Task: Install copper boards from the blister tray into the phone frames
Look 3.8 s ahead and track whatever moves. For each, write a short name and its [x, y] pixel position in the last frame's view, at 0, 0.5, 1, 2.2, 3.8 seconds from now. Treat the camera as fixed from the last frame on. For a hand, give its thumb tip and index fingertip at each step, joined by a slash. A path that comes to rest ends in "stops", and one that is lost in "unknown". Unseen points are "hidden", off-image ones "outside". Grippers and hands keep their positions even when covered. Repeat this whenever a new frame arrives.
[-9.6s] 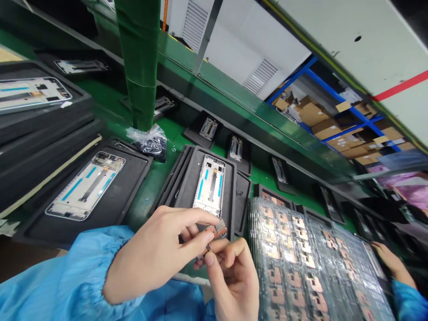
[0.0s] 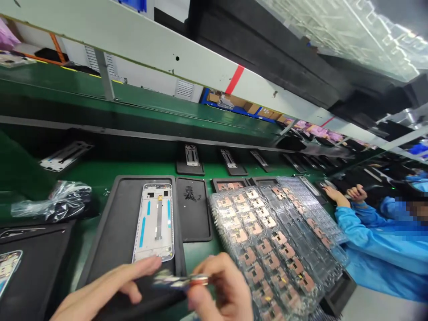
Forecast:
copper circuit board: hidden hidden [84, 245] [120, 273] [222, 218]

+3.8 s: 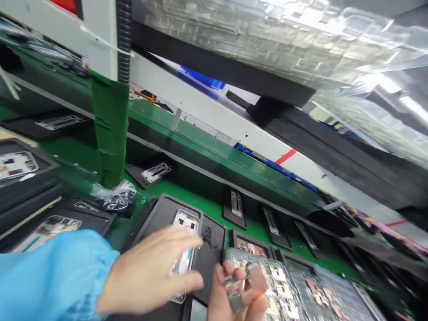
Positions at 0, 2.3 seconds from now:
left hand: [198, 279]/[201, 252] [165, 265]/[184, 239]
right hand: [255, 295]/[236, 268] [194, 233]/[184, 216]

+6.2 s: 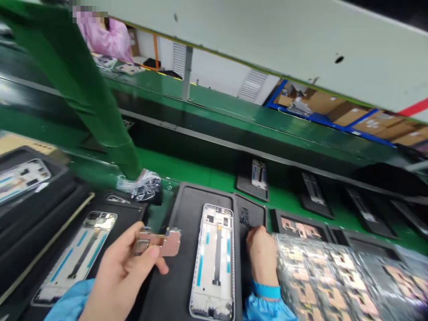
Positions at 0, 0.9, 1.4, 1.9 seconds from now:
copper circuit board: [158, 243] outside outside outside
left hand: [152, 243]/[153, 233] outside outside outside
right hand: [246, 224]/[249, 230] [240, 320]/outside outside [233, 319]/outside

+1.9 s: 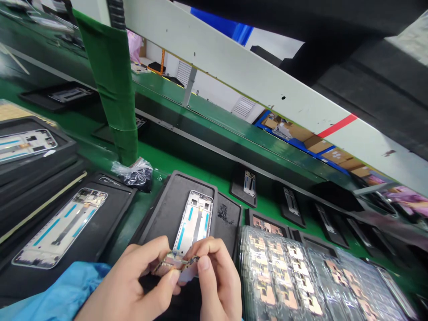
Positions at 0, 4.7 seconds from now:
copper circuit board: [177, 265] [212, 199]
right hand: [205, 251]/[194, 261] [217, 197]/[216, 199]

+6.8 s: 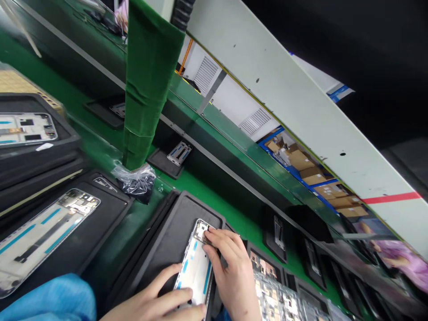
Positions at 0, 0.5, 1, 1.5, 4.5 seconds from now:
white phone frame with blue strips: [197, 267] [197, 267] [197, 267] [193, 277] [181, 152]
black foam tray: [179, 259] [179, 259] [179, 259] [171, 281] [179, 153]
right hand: [208, 243]/[203, 234] [208, 240]/[202, 231] [211, 242]/[198, 232] [204, 262]/[233, 236] [221, 284]/[218, 270]

